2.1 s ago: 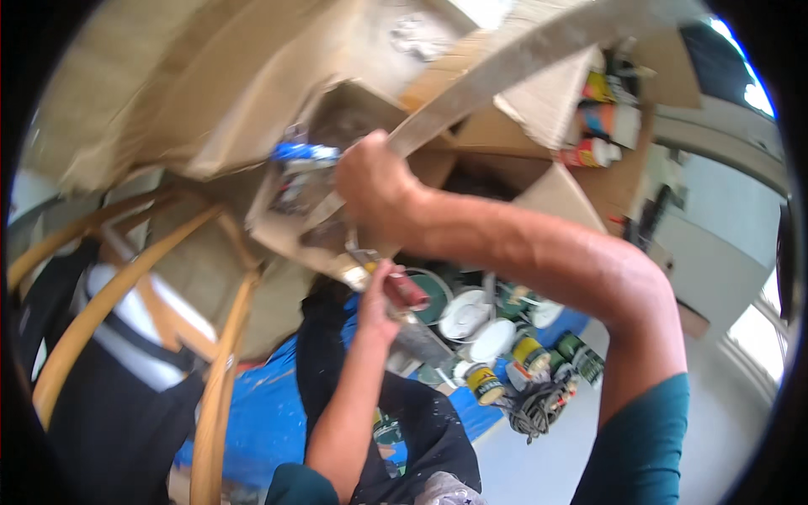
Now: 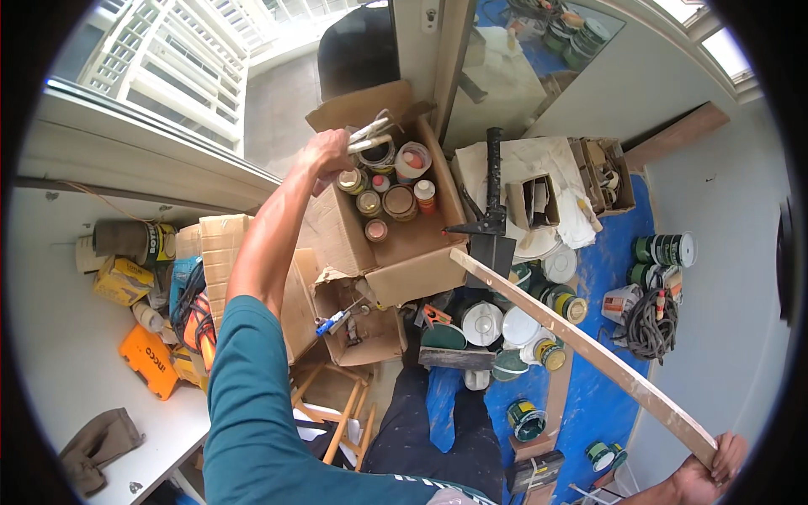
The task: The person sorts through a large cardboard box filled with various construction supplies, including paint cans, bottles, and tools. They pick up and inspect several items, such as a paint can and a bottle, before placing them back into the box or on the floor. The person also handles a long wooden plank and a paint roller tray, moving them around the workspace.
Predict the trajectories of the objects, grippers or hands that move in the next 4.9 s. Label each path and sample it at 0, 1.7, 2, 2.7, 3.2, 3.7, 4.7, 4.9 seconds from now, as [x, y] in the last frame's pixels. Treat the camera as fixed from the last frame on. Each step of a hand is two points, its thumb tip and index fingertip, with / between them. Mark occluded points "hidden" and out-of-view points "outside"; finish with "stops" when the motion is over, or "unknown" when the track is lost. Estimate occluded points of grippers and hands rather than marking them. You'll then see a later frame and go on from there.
long wooden strip: hidden hidden hidden [574, 336] [537, 335] [545, 407] [625, 415] [631, 417]
bunch of paintbrushes: [361, 138] [359, 140] [351, 139] [337, 144] hidden hidden [329, 142] [329, 142]
bunch of paint rollers: [345, 314] [345, 314] [345, 314] [345, 314] [345, 314] [350, 305] [296, 342] [303, 270]
left hand: [345, 166]/[343, 156] [371, 145]/[371, 128] [375, 132]/[376, 127] [365, 140]/[365, 155] [358, 369]/[353, 369] [337, 310]/[337, 311] [344, 404]/[328, 402] [318, 358]/[299, 352]

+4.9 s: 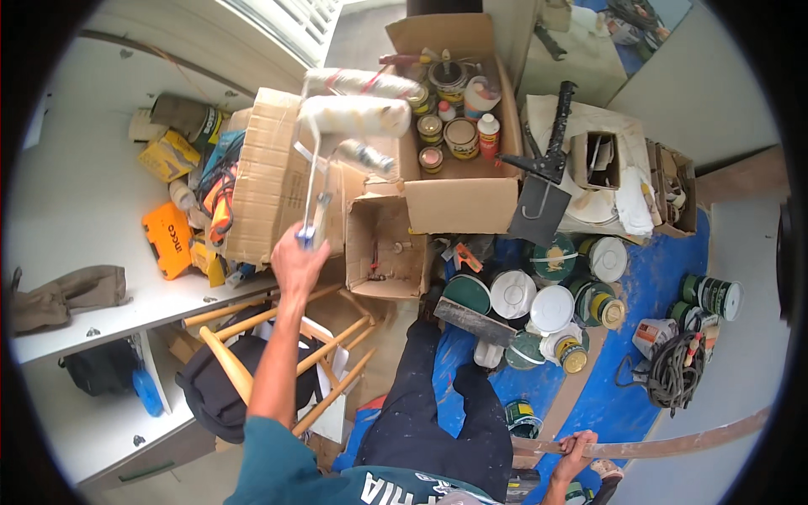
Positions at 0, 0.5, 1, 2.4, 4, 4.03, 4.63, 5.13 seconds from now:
long wooden strip: [638, 449] [632, 468] [647, 446] [562, 415] [614, 456] [613, 459] [606, 480] [612, 467]
bunch of paint rollers: [343, 145] [443, 159] [417, 175] stops
red utility knife and small can lid: [376, 251] [376, 251] [376, 251] [374, 253] [406, 270] [409, 270] [445, 270] [479, 222]
left hand: [326, 242]/[309, 231] [389, 193]/[385, 178] [415, 100]/[397, 114] [390, 265]/[382, 261] [402, 257]/[408, 252] [405, 256]/[410, 252] [440, 254]/[453, 250] [472, 198]/[494, 200]
right hand: [590, 433]/[578, 440] [560, 446]/[546, 453] [542, 430]/[535, 438] [546, 401]/[536, 406] [529, 429]/[520, 434] [528, 430]/[519, 434] [522, 441]/[512, 445] [509, 436]/[499, 440]

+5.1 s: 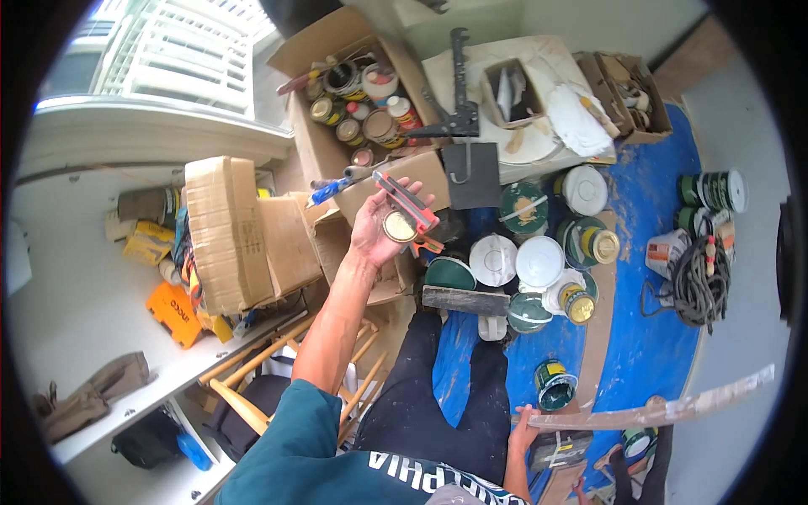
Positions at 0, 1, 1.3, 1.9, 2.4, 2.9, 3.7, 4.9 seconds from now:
long wooden strip: [650, 415] [604, 429] [615, 397] [623, 267] [665, 275] [714, 314] [277, 64] hidden
red utility knife and small can lid: [404, 208] [707, 302] [732, 308] hidden hidden hidden hidden hidden
small open cardboard box: [360, 263] [360, 263] [360, 263] [360, 263] [360, 263] [360, 263] [360, 263] [382, 253]
left hand: [386, 188]/[413, 181] [721, 300]/[704, 301] [625, 356]/[608, 350] [607, 387]/[602, 381] [619, 397]/[618, 367] [438, 333]/[422, 307] [368, 336]/[361, 329] [382, 300]/[387, 299]
right hand: [530, 407]/[522, 413] [529, 438]/[518, 440] [557, 436]/[556, 436] [534, 412]/[537, 412] [569, 406]/[575, 400] unknown

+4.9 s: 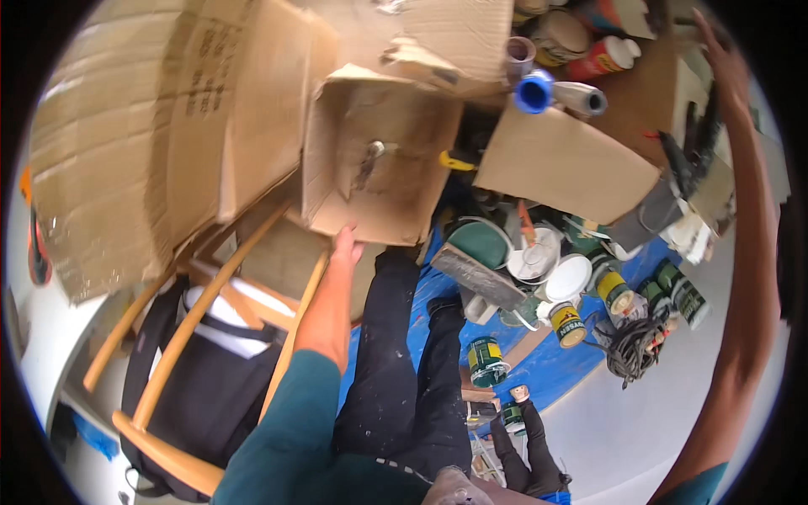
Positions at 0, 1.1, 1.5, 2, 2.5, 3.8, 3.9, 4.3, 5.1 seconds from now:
small open cardboard box: [381, 158] [372, 275] [428, 403] [611, 468] [594, 487] [589, 453] [588, 450] [613, 379] [633, 327]
rusty metal pliers: [365, 169] [365, 169] [414, 172] [469, 177] [502, 261] [527, 376] [528, 387] [511, 425] [478, 441]
left hand: [351, 220]/[355, 217] [352, 366]/[340, 347] [375, 464]/[365, 439] outside outside outside/[539, 497] outside/[538, 495] [529, 484]/[528, 447] [521, 446]/[509, 416]

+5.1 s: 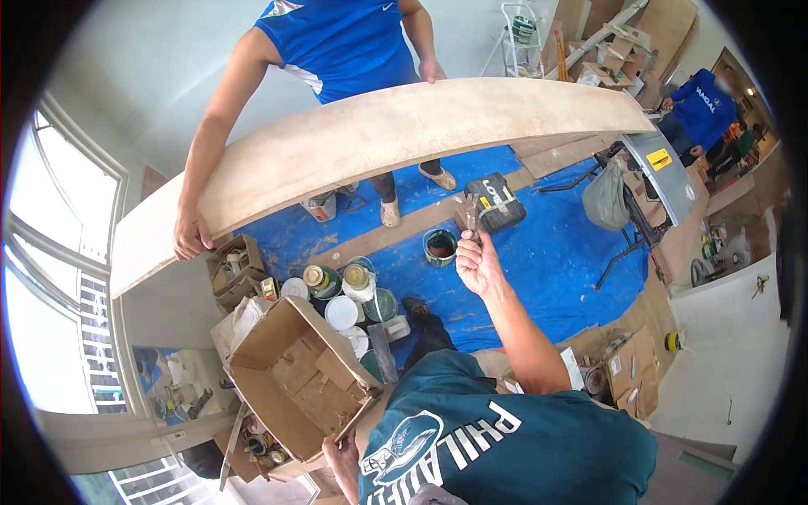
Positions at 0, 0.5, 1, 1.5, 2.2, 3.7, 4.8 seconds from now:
small open cardboard box: [303, 376] [309, 377] [311, 373] [310, 376] [306, 378] [329, 340] [332, 325]
rusty metal pliers: [473, 220] [486, 222] [504, 231] [494, 228] [488, 230] [630, 296] [657, 309]
left hand: [340, 434]/[343, 432] [342, 434]/[340, 435] [362, 431]/[349, 435] [357, 429]/[345, 433] [351, 429]/[339, 431] [361, 356]/[352, 351] [356, 338]/[351, 331]
right hand: [476, 229]/[471, 236] [504, 218]/[486, 215] [521, 224]/[506, 217] [507, 223]/[499, 220] [501, 225]/[486, 228] [647, 287]/[644, 288] [677, 310]/[677, 305]

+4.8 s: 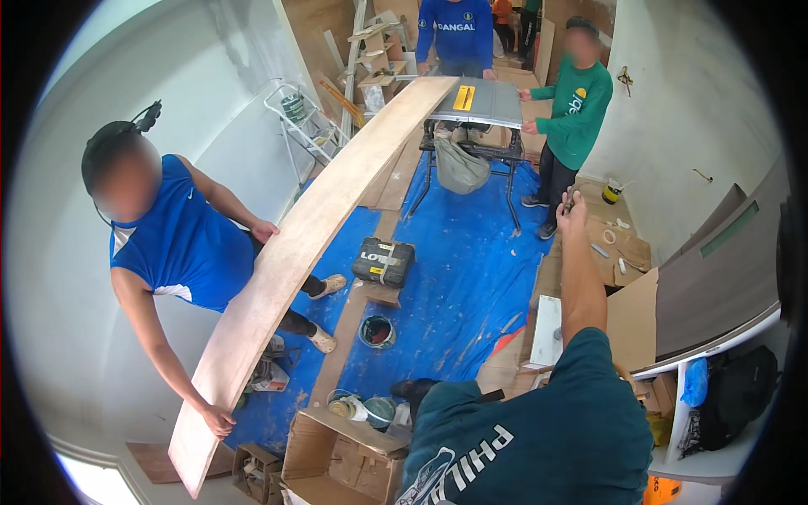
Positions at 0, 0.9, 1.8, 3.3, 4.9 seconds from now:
small open cardboard box: [343, 463] [338, 461] [337, 465] outside outside
rusty metal pliers: [568, 201] [577, 214] [582, 210] [385, 418] [408, 403]
left hand: [367, 457]/[361, 455] [361, 458]/[354, 454] [357, 461]/[354, 455] outside outside
right hand: [578, 190]/[573, 187] [587, 204]/[579, 201] [590, 207]/[586, 204] [391, 432]/[395, 423] [416, 405]/[415, 407]

